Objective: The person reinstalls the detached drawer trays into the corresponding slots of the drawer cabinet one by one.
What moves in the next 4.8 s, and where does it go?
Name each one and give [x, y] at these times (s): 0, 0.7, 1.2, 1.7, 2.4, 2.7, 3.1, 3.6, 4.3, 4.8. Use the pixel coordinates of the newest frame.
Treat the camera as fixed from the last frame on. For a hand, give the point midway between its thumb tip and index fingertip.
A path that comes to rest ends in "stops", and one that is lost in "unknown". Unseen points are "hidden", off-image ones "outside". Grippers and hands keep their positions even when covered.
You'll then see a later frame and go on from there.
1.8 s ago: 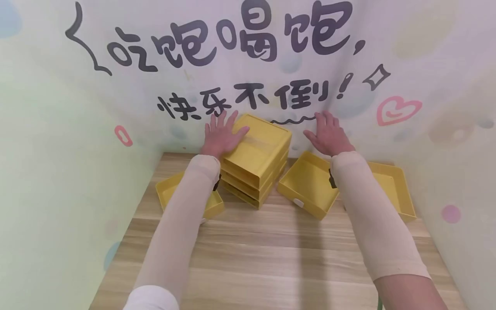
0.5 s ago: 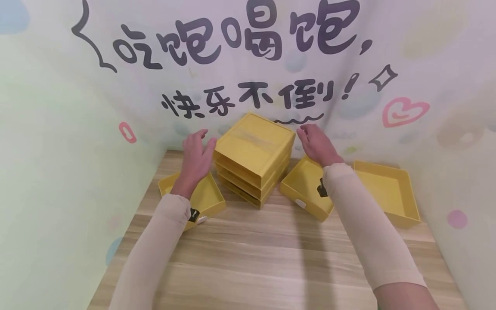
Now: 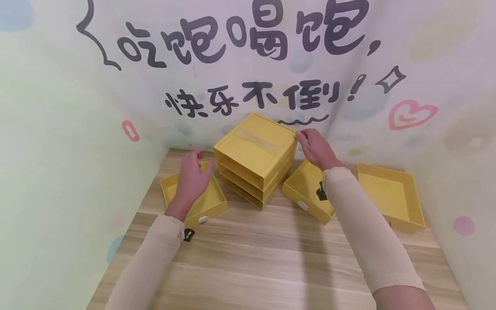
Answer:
left hand: [208, 157] [211, 194] [208, 209] [207, 221] [205, 225] [205, 225] [205, 224] [201, 224] [196, 224] [191, 225]

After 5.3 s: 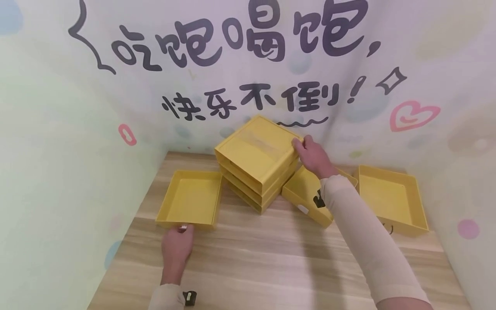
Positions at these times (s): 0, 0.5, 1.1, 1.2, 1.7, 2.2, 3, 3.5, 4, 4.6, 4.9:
yellow drawer tray with white handle: [191, 199] [189, 202] [198, 207] [200, 208] [204, 211] [209, 211] [214, 212] [215, 213] [217, 215] stops
left hand: [188, 230] [180, 230] [178, 231] [179, 231] [181, 232] [185, 231] [190, 232] [193, 234] stops

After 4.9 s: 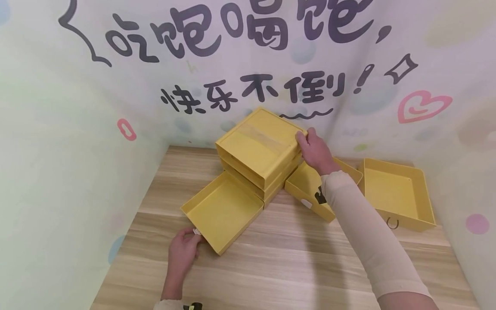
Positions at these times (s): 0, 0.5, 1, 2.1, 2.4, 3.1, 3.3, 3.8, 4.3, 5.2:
yellow drawer tray with white handle: [222, 211] [223, 208] [226, 206] [229, 203] [230, 202] [232, 200] [233, 200] [235, 199] [236, 198] [238, 196]
left hand: [198, 232] [200, 228] [203, 224] [210, 220] [213, 217] [217, 214] [218, 212] [223, 211] [224, 208] [229, 204]
right hand: [302, 136] [301, 137] [301, 136] [301, 137] [300, 136] [295, 129] stops

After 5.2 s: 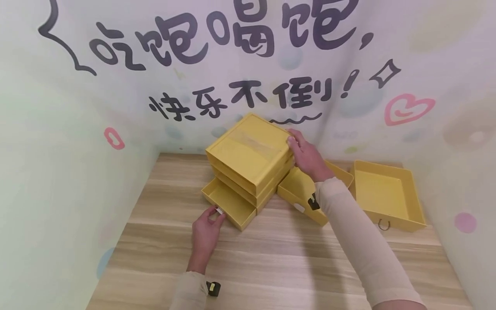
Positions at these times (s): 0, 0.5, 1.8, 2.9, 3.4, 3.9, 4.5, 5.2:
left hand: [221, 210] [223, 208] [230, 202] [233, 198] [235, 197] [235, 196] [235, 197] [222, 194]

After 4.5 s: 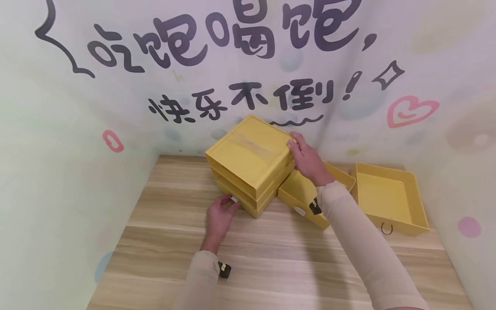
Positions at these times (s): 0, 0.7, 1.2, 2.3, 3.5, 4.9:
left hand: [235, 199] [222, 196] [206, 183] [204, 147] [213, 150] [204, 159]
right hand: [287, 137] [288, 142] [292, 142] [308, 164] [302, 210] [295, 215]

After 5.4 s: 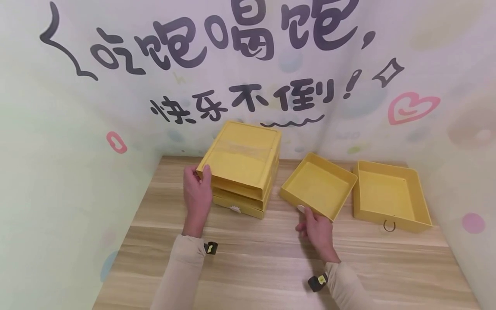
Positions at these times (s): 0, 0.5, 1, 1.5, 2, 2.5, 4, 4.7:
left hand: [203, 168] [202, 174] [204, 177] [201, 171] [198, 154] [204, 145] [211, 144] [210, 149]
right hand: [303, 210] [303, 215] [304, 214] [304, 215] [299, 216] [298, 215] [308, 218] [316, 216]

